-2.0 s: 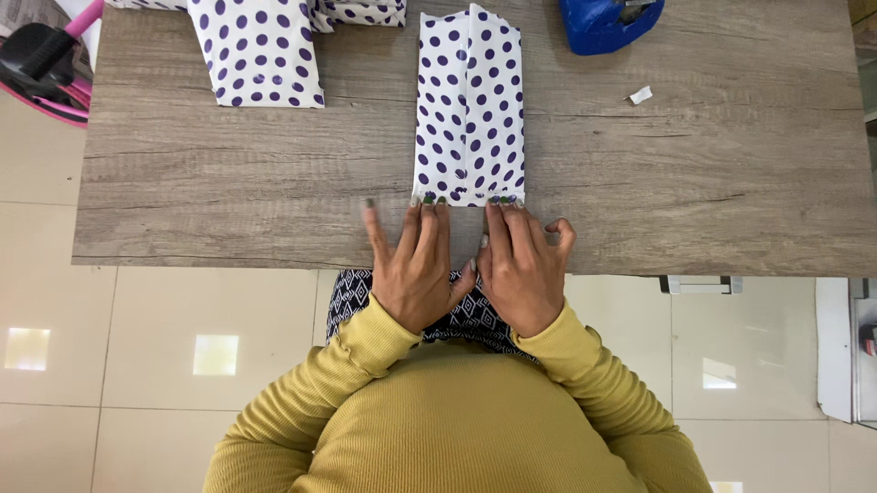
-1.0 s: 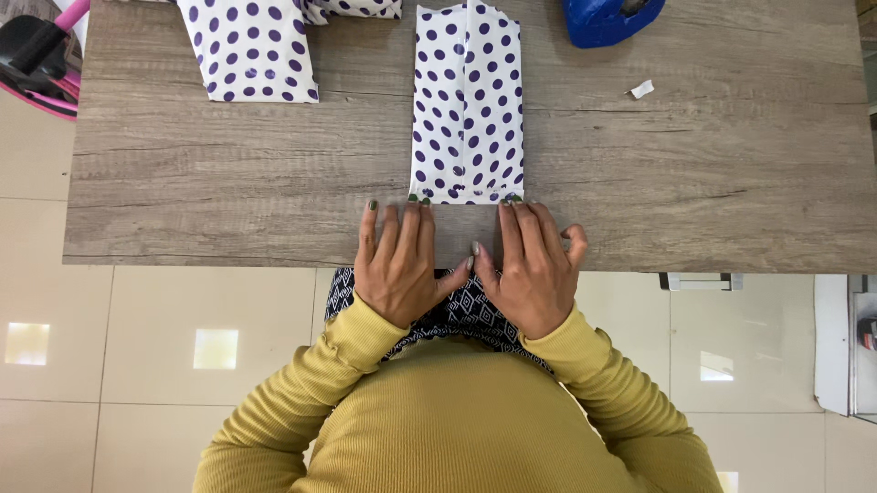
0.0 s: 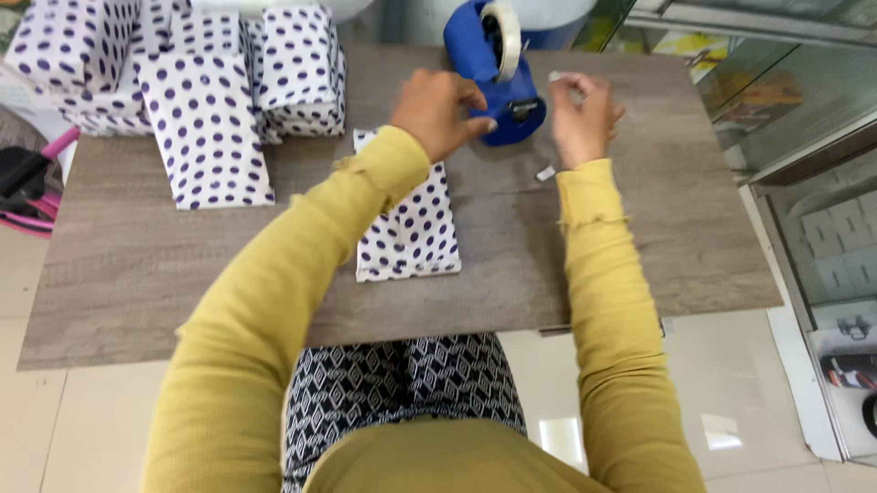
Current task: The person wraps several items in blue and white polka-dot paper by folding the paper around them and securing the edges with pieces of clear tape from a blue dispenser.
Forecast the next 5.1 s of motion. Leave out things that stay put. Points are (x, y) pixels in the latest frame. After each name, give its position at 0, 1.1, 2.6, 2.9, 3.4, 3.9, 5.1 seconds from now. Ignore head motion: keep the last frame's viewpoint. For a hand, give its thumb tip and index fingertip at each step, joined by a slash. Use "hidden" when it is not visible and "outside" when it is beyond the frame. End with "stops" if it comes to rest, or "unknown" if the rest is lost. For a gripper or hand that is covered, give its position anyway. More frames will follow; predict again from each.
polka-dot wrapped package: (410, 214) (410, 214) (410, 214) (410, 214) (410, 214) (410, 214) (396, 194)
piece of clear tape: hidden (529, 115) (455, 126) (463, 142) (453, 158) (496, 256) (426, 261)
left hand: (493, 128)/(480, 111) (500, 117)/(528, 102) (456, 127)/(452, 124) (438, 116)/(457, 141) (441, 129)/(441, 149) (435, 307)/(432, 297) (461, 319)/(423, 279)
right hand: (552, 81)/(553, 83) (522, 113)/(523, 131) (521, 134)/(526, 114) (469, 154)/(478, 142) (459, 148)/(472, 161) (495, 252)/(497, 261) (437, 259)/(446, 262)

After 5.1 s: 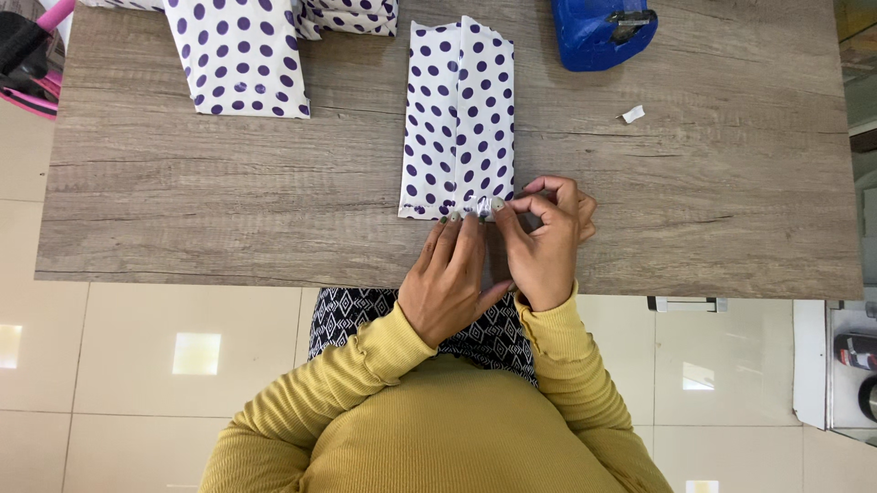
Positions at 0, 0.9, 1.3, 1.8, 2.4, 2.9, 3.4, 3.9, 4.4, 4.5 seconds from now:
polka-dot wrapped package: (458, 120) (463, 122) (457, 120) (480, 136) stops
piece of clear tape: hidden hidden hidden hidden (641, 33) (637, 33) (645, 35) (578, 56) (559, 40) (560, 35)
left hand: (515, 278)/(477, 227) (520, 278)/(474, 211) (529, 279)/(490, 211) (598, 54)/(577, 27) (599, 34)/outside (596, 20)/(648, 6) (608, 28)/outside (573, 53)/(570, 41) (561, 42)/(557, 43) (560, 34)/(555, 36)
right hand: (496, 206)/(505, 210) (525, 207)/(539, 203) (593, 185)/(613, 183) outside/(648, 10) (650, 27)/(642, 38) (632, 34)/(626, 45) (639, 39)/(639, 43) (648, 33)/(579, 56) (655, 46)/outside (680, 41)/(688, 14)

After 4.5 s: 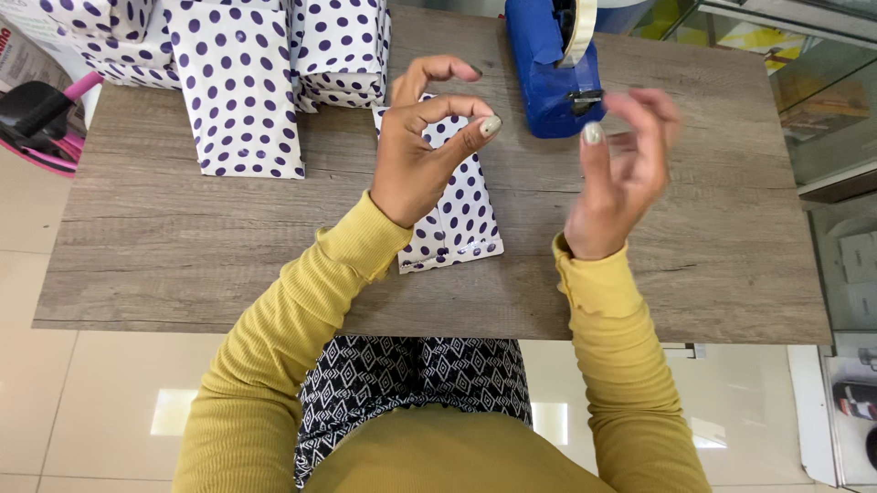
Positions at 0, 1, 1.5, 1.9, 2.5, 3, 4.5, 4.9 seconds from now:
polka-dot wrapped package: (448, 194) (448, 194) (428, 178) (439, 208) (454, 194) (455, 185) (443, 212) (453, 221)
piece of clear tape: (497, 120) (531, 157) (440, 197) (442, 208) (381, 254) (376, 257) hidden hidden
left hand: (497, 121)/(494, 121) (463, 113)/(467, 93) (490, 335)/(451, 273) (446, 339)/(418, 281) (436, 359)/(416, 284) (438, 359)/(416, 285) (442, 355)/(417, 278) (423, 282)/(406, 203)
right hand: (591, 128)/(600, 106) (532, 147)/(539, 150) (448, 209)/(445, 157) (442, 217)/(436, 184) (387, 251)/(389, 248) (377, 250)/(387, 250) (455, 142)/(481, 144) (556, 188)/(541, 185)

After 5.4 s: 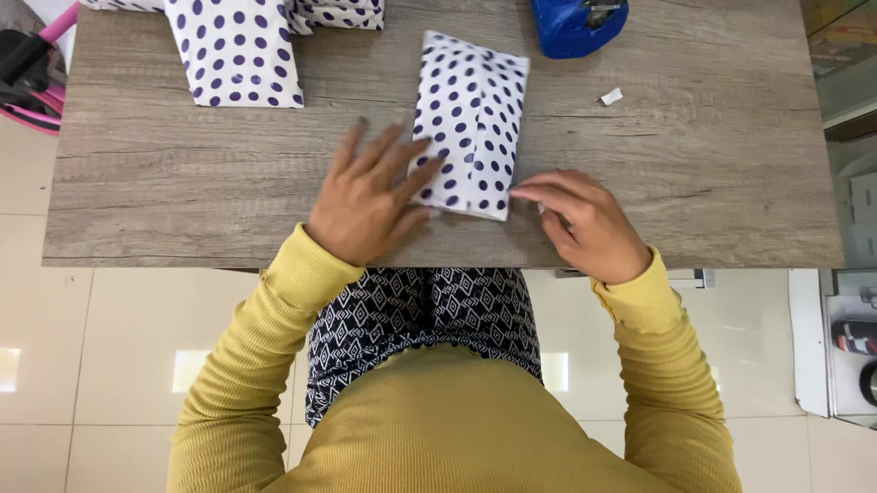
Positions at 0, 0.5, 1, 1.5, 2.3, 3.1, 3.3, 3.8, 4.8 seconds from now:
polka-dot wrapped package: (469, 126) (471, 120) (455, 134) (454, 121) (450, 119) (442, 174) (458, 166) (467, 138) (473, 140)
left hand: (441, 213)/(440, 166) (433, 195)/(447, 181) (449, 220)/(448, 217) (459, 202)/(458, 200) (439, 206)/(441, 202) (430, 264)/(426, 259) (430, 241)/(423, 244) (437, 213)/(437, 210) (470, 231)/(471, 222)
right hand: (551, 204)/(512, 187) (466, 205)/(468, 176) (477, 219)/(476, 212) (492, 196)/(482, 177) (491, 198)/(483, 198) (486, 265)/(492, 254) (496, 252)/(495, 252) (494, 213)/(504, 214) (493, 214)/(489, 213)

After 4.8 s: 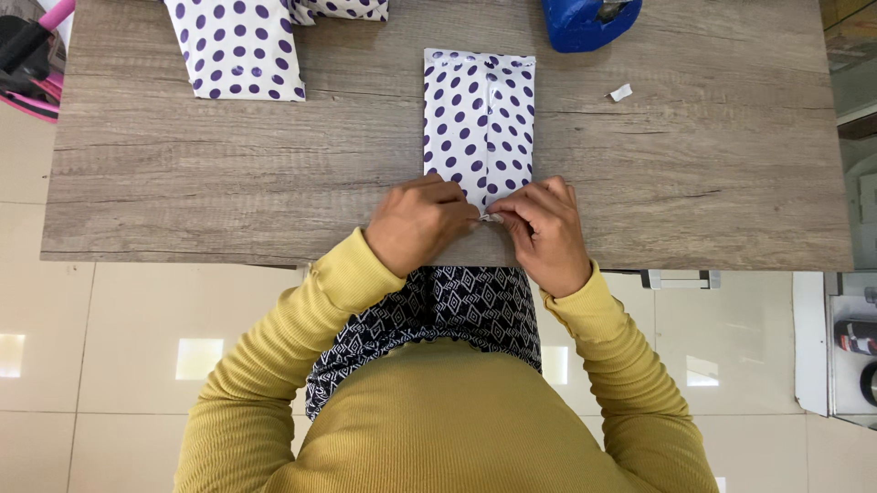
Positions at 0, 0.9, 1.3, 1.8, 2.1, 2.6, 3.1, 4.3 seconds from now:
polka-dot wrapped package: (478, 134) (486, 133) (504, 130) (462, 119) (464, 117) (464, 114) (467, 115) (460, 97)
left hand: (474, 226)/(474, 217) (469, 205)/(473, 204) (469, 192)/(470, 193) (486, 243)/(463, 203) (490, 247)/(464, 202) (484, 246)/(462, 202) (481, 244)/(468, 195) (498, 237)/(475, 173)
right hand: (497, 210)/(493, 209) (515, 213)/(521, 206) (519, 211)/(530, 202) (511, 187)/(535, 180) (486, 218)/(478, 203) (491, 232)/(478, 198) (492, 234)/(481, 198) outside/(640, 4)

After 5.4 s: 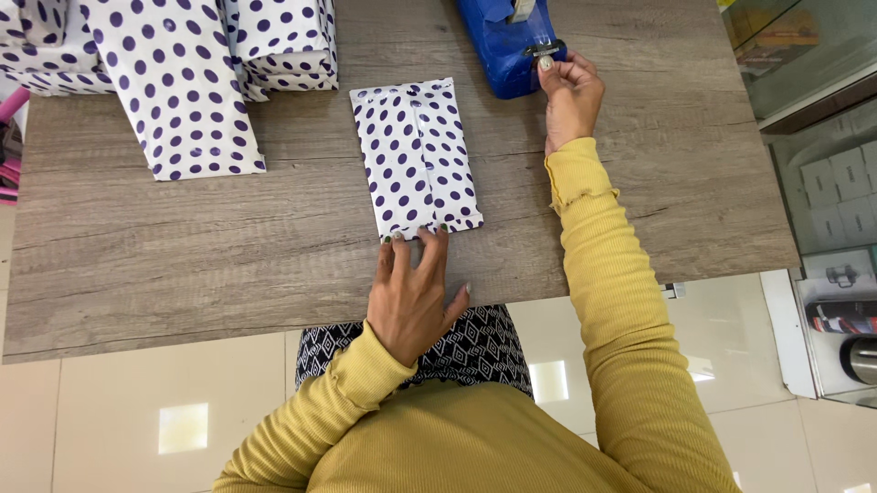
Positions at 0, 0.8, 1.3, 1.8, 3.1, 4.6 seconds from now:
polka-dot wrapped package: (417, 162) (430, 173) stops
piece of clear tape: (544, 56) (547, 58) (567, 55) (524, 93) (483, 106) (534, 182)
left hand: (469, 284)/(436, 229) (505, 69)/(555, 35) (530, 91)/(537, 16) (512, 106)/(521, 69) (477, 109)/(474, 99) (459, 278)/(446, 258)
right hand: (540, 61)/(542, 67) (543, 61)/(541, 69) (560, 65)/(567, 67) (527, 88)/(507, 65) (494, 105)/(491, 111) (532, 181)/(526, 174)

